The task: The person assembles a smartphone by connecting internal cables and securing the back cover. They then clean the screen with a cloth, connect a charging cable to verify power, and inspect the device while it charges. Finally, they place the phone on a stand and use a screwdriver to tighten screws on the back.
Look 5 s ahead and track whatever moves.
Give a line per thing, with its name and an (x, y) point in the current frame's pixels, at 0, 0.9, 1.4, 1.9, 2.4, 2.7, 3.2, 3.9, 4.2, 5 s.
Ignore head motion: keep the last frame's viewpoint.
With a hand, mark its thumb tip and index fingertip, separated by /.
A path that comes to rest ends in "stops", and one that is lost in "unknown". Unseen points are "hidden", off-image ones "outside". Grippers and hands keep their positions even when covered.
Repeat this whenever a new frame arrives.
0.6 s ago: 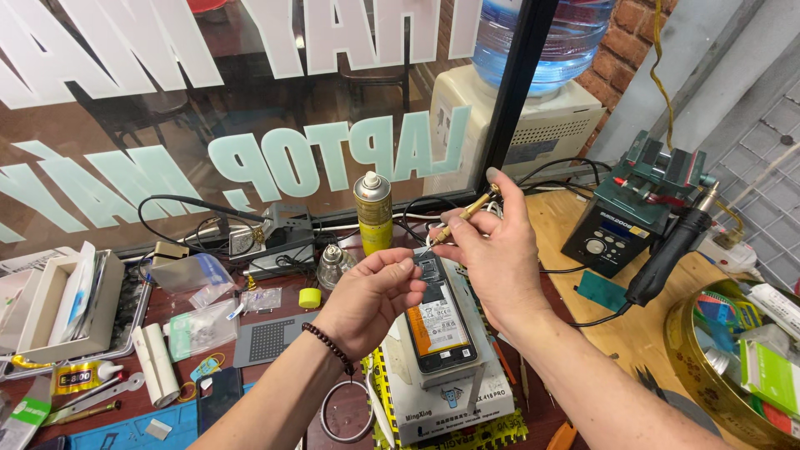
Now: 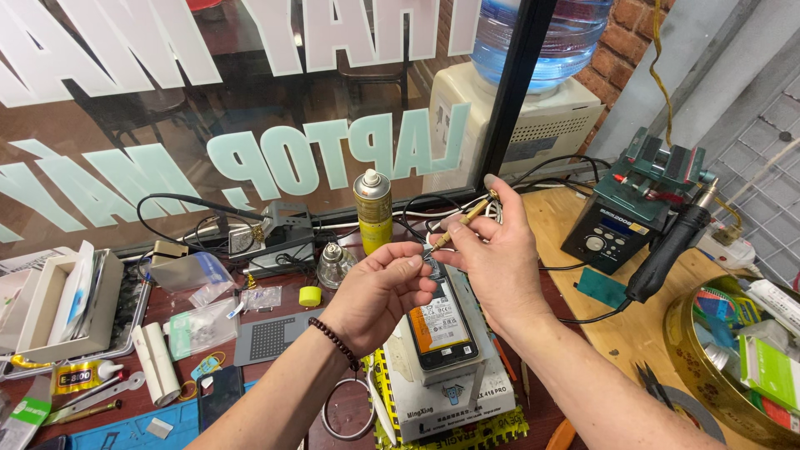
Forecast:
gold precision screwdriver: (464, 220) (468, 225) (464, 225) (438, 205) (435, 237) (434, 242) (432, 246) (427, 243) hidden hidden
left hand: (412, 258)/(419, 251) (416, 261)/(422, 254) (420, 260)/(425, 249) (406, 253)/(415, 207) (399, 294)/(417, 230) (402, 296)/(418, 234) (401, 296)/(416, 235) (362, 282)/(363, 276) (383, 307)/(385, 301) (385, 301)/(383, 301)
right hand: (453, 223)/(485, 181) (458, 226)/(489, 187) (453, 227)/(476, 187) (431, 213)/(437, 174) (430, 249)/(427, 210) (432, 251)/(427, 212) (431, 256)/(423, 221) (423, 252)/(422, 232) stops

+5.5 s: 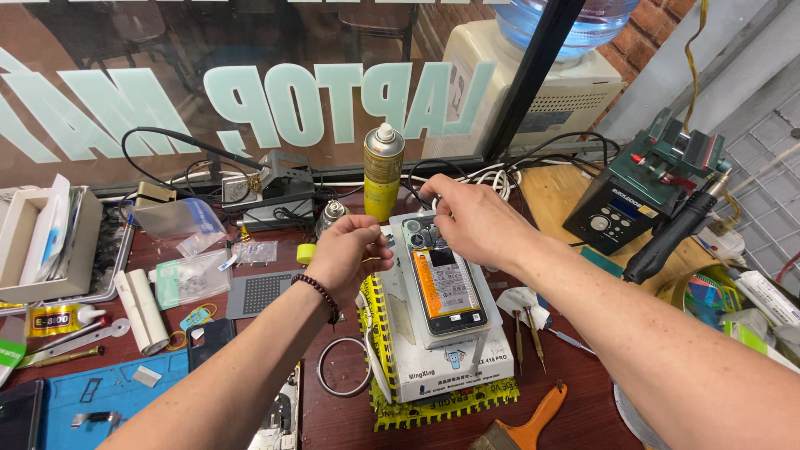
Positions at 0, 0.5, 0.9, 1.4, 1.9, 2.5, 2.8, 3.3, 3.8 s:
gold precision screwdriver: hidden (462, 207) (464, 207) (455, 203) (431, 206) (421, 213) hidden hidden hidden
left hand: (376, 229)/(375, 225) (402, 229)/(405, 220) (399, 230)/(403, 221) (406, 235)/(407, 223) (382, 258)/(415, 210) (383, 260)/(408, 209) (374, 254)/(378, 233) (396, 268)/(396, 263) (390, 266)/(393, 262)
right hand: (441, 217)/(427, 192) (459, 199)/(459, 175) (459, 201)/(460, 176) (449, 208)/(439, 176) (428, 214)/(418, 191) (421, 217)/(408, 200) (422, 225)/(407, 202) (420, 219)/(406, 205) (421, 217)/(414, 205)

